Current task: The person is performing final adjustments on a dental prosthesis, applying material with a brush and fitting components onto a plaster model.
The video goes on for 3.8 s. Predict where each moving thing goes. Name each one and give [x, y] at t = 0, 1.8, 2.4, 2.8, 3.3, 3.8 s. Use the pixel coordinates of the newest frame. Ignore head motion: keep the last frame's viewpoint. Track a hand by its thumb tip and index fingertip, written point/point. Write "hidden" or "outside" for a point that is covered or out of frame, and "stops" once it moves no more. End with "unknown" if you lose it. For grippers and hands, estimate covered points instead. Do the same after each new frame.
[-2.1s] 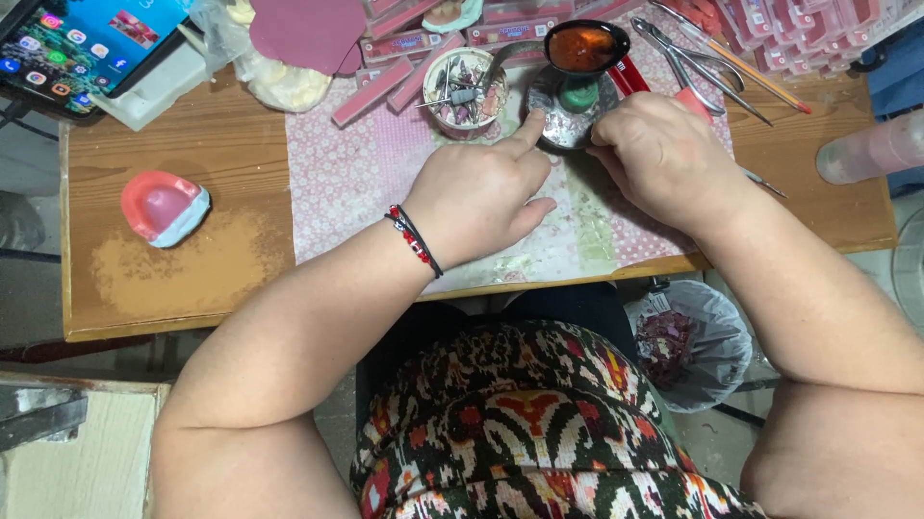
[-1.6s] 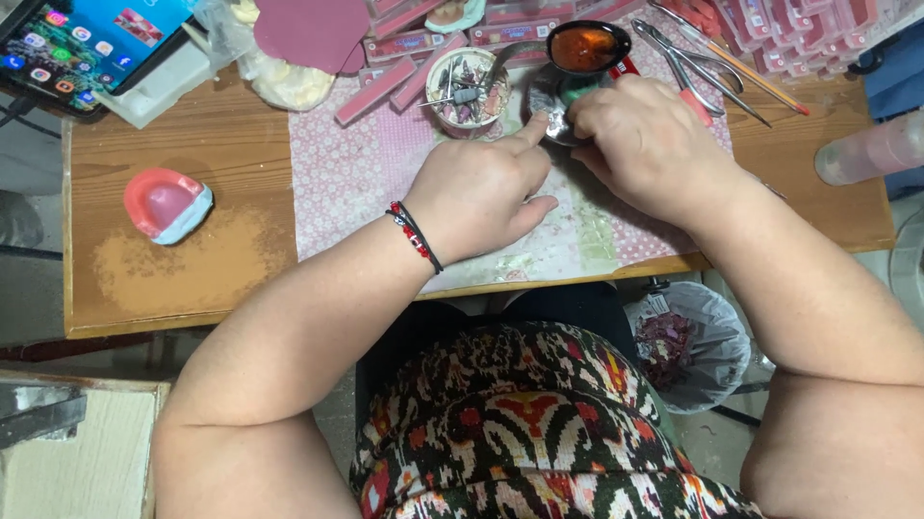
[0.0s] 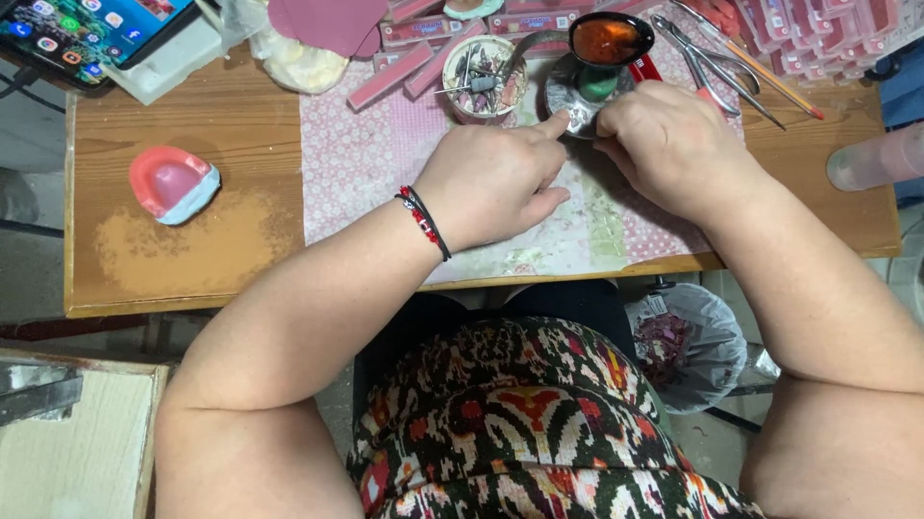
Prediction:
left hand: [559, 194]/[527, 188] [566, 184]/[536, 180] [567, 184]/[537, 190] [567, 177]/[537, 179] stops
right hand: [600, 131]/[612, 131] [692, 59]/[710, 46] [647, 102]/[656, 69] [605, 139]/[621, 131] [612, 139]/[628, 137] [587, 143]/[605, 133]

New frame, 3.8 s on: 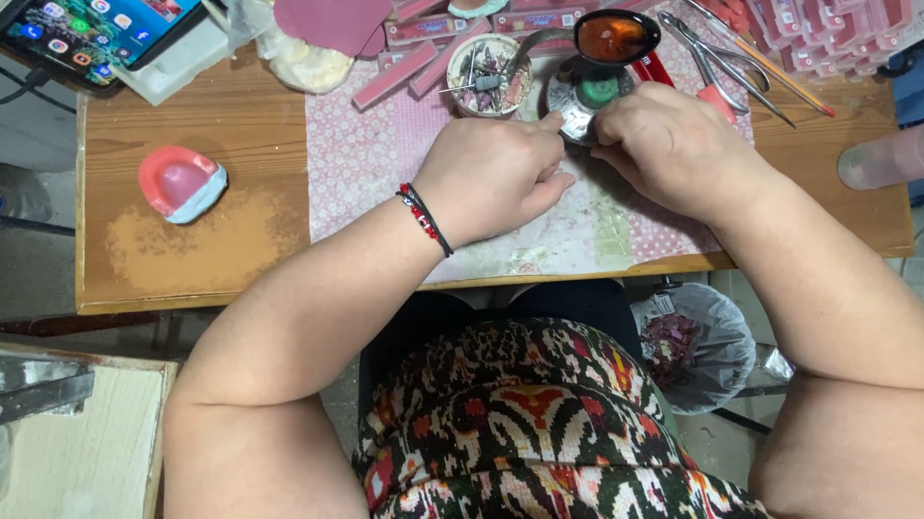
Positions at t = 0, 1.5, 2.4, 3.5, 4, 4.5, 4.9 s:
left hand: [566, 176]/[533, 176] [558, 163]/[519, 174] [560, 178]/[525, 187] [554, 176]/[516, 183] stops
right hand: [593, 141]/[611, 132] [698, 28]/[737, 38] [611, 140]/[629, 123] [597, 135]/[619, 122] [580, 138]/[588, 119] [593, 142]/[606, 120] [587, 129]/[602, 125]

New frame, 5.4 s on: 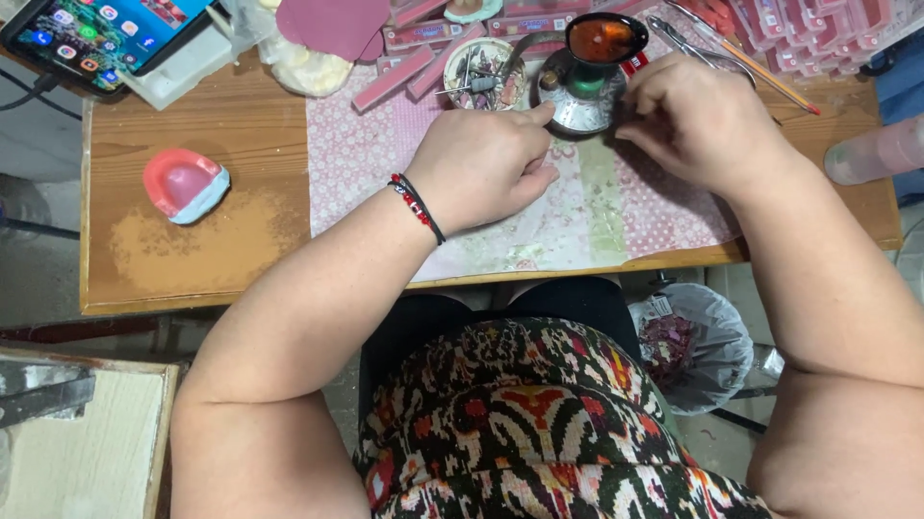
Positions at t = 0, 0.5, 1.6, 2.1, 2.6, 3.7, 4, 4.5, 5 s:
left hand: [547, 168]/[511, 183] [547, 169]/[510, 181] [562, 164]/[531, 174] [541, 129]/[512, 150] [531, 106]/[504, 135] [530, 109]/[503, 132] [538, 110]/[508, 139] [538, 120]/[510, 147] [535, 127]/[502, 146]
right hand: [617, 134]/[651, 107] [616, 121]/[621, 126] [713, 54]/[732, 53] unknown

